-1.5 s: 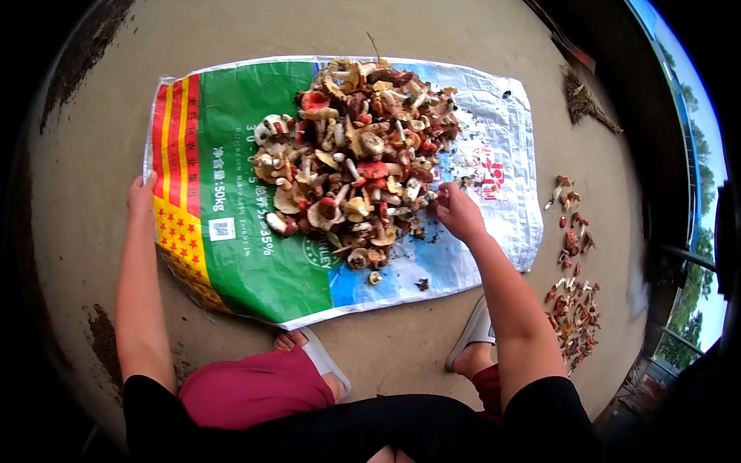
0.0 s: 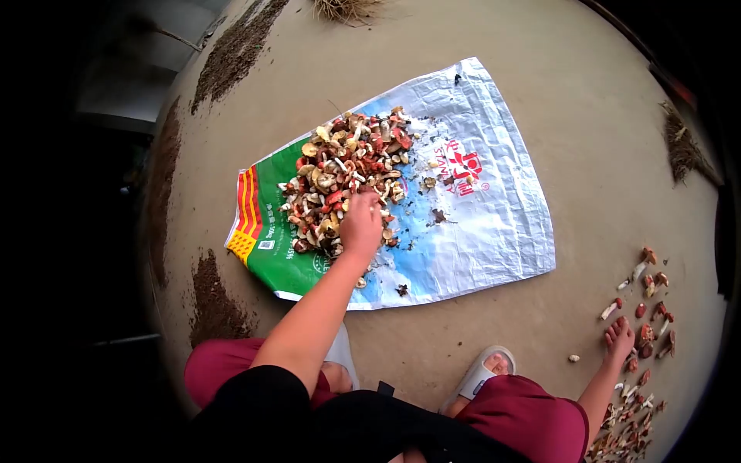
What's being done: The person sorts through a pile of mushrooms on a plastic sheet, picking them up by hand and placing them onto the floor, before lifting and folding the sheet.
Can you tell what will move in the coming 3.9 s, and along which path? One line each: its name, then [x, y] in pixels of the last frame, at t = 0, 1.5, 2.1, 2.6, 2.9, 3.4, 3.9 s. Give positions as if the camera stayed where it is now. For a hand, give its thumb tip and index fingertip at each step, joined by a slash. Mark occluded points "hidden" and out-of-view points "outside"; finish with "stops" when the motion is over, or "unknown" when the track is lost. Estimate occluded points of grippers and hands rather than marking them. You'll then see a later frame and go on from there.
orange-capped mushroom with pale stem: hidden [392, 231] [462, 261] [620, 315] [613, 340] [612, 350] [612, 350]
stubby red-orange mushroom: hidden hidden hidden hidden hidden [407, 237] [500, 293]
left hand: [382, 208]/[376, 197] [387, 217]/[391, 225] [471, 268]/[471, 271] [373, 223]/[364, 210] [374, 220]/[362, 209] [395, 229]/[400, 226] [500, 284]/[505, 276]
right hand: [626, 317]/[620, 319] [615, 278]/[623, 277] [507, 303]/[509, 291] [614, 313]/[615, 311] [615, 336]/[619, 342] [566, 304]/[567, 295] [502, 303]/[507, 290]

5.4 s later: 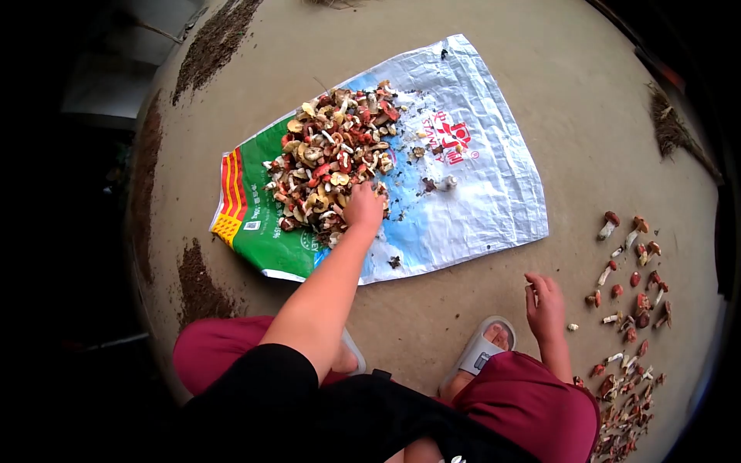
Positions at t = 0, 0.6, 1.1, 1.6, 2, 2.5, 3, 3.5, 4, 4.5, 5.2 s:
small red-capped mushroom: hidden hidden hidden hidden hidden hidden [398, 159] [565, 266] [605, 311] [603, 305] [600, 297]
small pale yellow mushroom: hidden hidden hidden hidden hidden hidden hidden [531, 258] [547, 284] stops
left hand: [378, 196]/[372, 185] [506, 264]/[511, 254] [493, 257]/[497, 243] [402, 220]/[399, 217] [353, 159]/[356, 152] [355, 163]/[364, 153] [409, 165]/[412, 157] [548, 273]/[551, 252] [462, 242]/[465, 230] [350, 191]/[335, 173] [429, 210]/[421, 199]
right hand: [530, 290]/[530, 278] [513, 272]/[516, 260] [625, 273]/[627, 273] [630, 278]/[634, 272] [576, 275]/[576, 265] [567, 275]/[566, 267] [552, 278]/[551, 270] [564, 272]/[565, 267] [599, 305]/[602, 306] [583, 287]/[588, 279] [550, 277]/[550, 269]

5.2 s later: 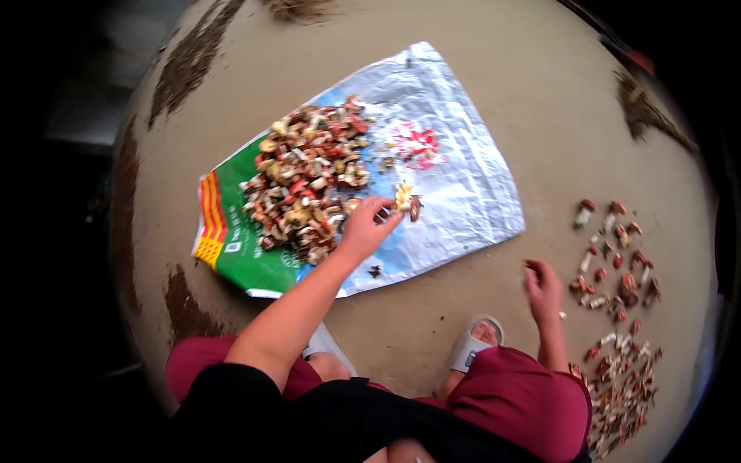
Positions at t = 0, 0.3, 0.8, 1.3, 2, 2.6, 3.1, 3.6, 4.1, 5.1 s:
ragged red and cream mushroom: [403, 194] [494, 250] [511, 258] [551, 255] [548, 257] stops
round red-capped mushroom: hidden hidden hidden hidden [319, 232] [319, 232] [402, 268] [580, 327] [579, 302] [579, 302]
bright red flat-capped mushroom: hidden hidden hidden hidden [298, 190] [298, 190] [313, 190] [409, 255] [474, 271] [513, 272]
left hand: [400, 217]/[393, 207] [499, 265]/[495, 246] [515, 261]/[512, 264] [550, 270]/[548, 261] [279, 253]/[279, 249] [298, 220]/[301, 219] [323, 222]/[323, 219] [396, 261]/[399, 255] [458, 271]/[458, 275] [418, 275]/[426, 274]
right hand: [529, 271]/[528, 263] [502, 258]/[506, 245] [582, 304]/[590, 299] [595, 296]/[611, 287] [389, 256]/[380, 243] [331, 229]/[327, 220] [399, 276]/[401, 270] [574, 323]/[575, 324] [588, 311]/[590, 314] [508, 286]/[512, 288]

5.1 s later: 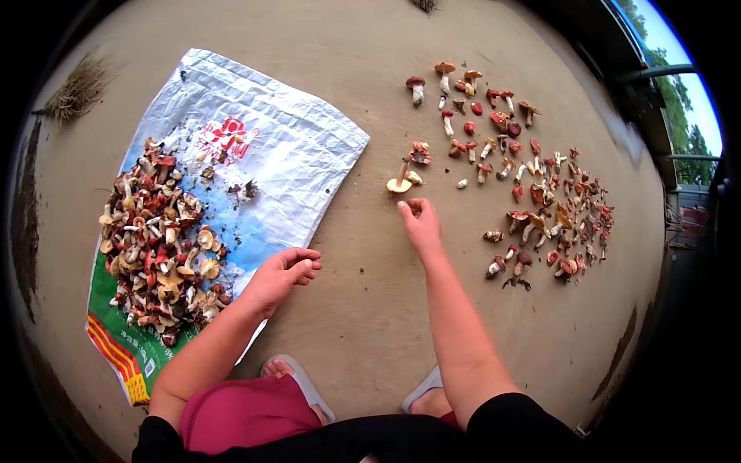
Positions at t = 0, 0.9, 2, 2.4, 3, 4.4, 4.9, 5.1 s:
bright red flat-capped mushroom: [399, 183] [486, 190] [483, 231] stops
slender mushroom with tan gills: hidden [198, 252] [208, 321] [271, 318] [474, 213] [453, 231] stops
yellow-orange mushroom with white stem: hidden hidden hidden hidden hidden [228, 316] [445, 199] [465, 186]
left hand: [310, 262]/[317, 256] [201, 258]/[205, 249] [221, 304]/[223, 294] [271, 304]/[281, 293] [162, 280]/[163, 272] [252, 318]/[257, 308] [201, 279]/[201, 264] [191, 269]/[187, 254]
right hand: [404, 204]/[409, 203] [478, 188]/[483, 184] [241, 313]/[234, 299] [282, 300]/[281, 286] [466, 210]/[467, 212] [267, 299]/[258, 296] [433, 195]/[436, 192] [455, 187]/[457, 188]

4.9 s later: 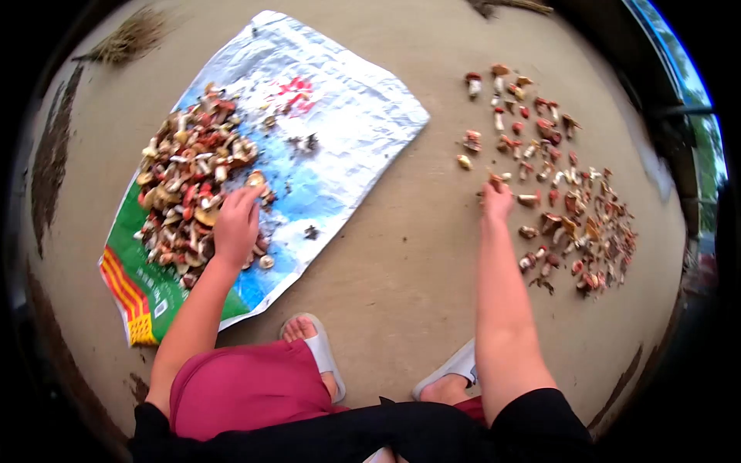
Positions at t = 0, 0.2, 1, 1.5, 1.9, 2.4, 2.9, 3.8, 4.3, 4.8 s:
yellow-orange mushroom with white stem: [497, 182] [514, 177] [490, 170] stops
short pinkish-orange mushroom: [256, 181] [256, 184] [322, 243] [501, 216] [482, 216] stops
small thin olive-brown mushroom: hidden hidden hidden hidden [287, 249] [450, 193] stops
small dark red button mushroom: hidden hidden hidden hidden hidden hidden hidden [304, 246] [515, 240] [500, 248]
left hand: [257, 204]/[261, 188] [246, 195]/[246, 180] [321, 236]/[329, 223] [246, 253]/[249, 246] [291, 246]/[291, 239] [292, 234]/[290, 215] [256, 245]/[252, 231] [319, 266]/[315, 220] [234, 240]/[232, 229] [238, 265]/[236, 257]
right hand: [484, 180]/[487, 179] [503, 179]/[505, 181] [329, 235]/[323, 232] [498, 217]/[507, 214] [306, 278]/[318, 256] [449, 197]/[444, 201] [449, 219]/[466, 207] [315, 233]/[305, 227] [509, 239]/[517, 230] [341, 271]/[333, 251]

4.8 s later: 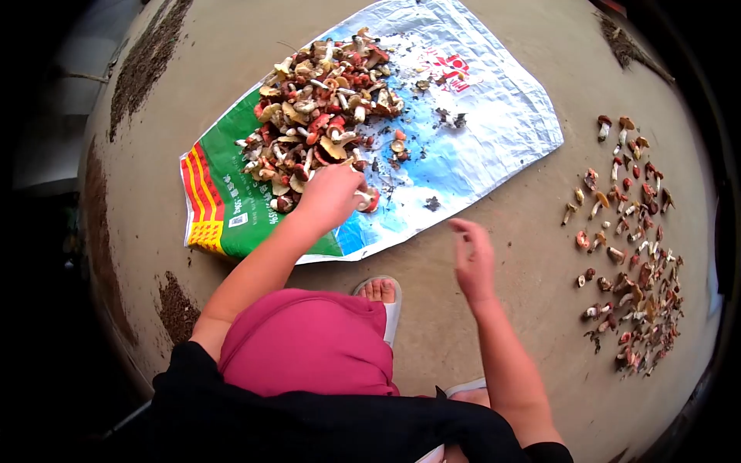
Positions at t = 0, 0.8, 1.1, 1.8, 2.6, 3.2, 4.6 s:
red mushroom with pinkish stem: [366, 199] [561, 241] [570, 254] stops
small round cream and brown mushroom: hidden hidden [370, 206] [445, 238] [542, 233] stops
small brown and white mushroom: hidden hidden hidden hidden [433, 219] hidden [548, 255]
small tan button mushroom: hidden hidden [398, 145] [398, 145] [398, 145] [409, 141] [555, 214]
left hand: [358, 199]/[358, 191] [406, 204]/[408, 200] [357, 188]/[358, 182] [429, 230]/[428, 226] [443, 226]/[445, 212] [409, 160]/[411, 140] [336, 170]/[334, 164]
right hand: [456, 240]/[456, 218] [552, 242]/[554, 240] [559, 258]/[571, 259] [446, 242]/[447, 229] [455, 216]/[447, 208] [536, 217]/[540, 200] [501, 256]/[510, 234]

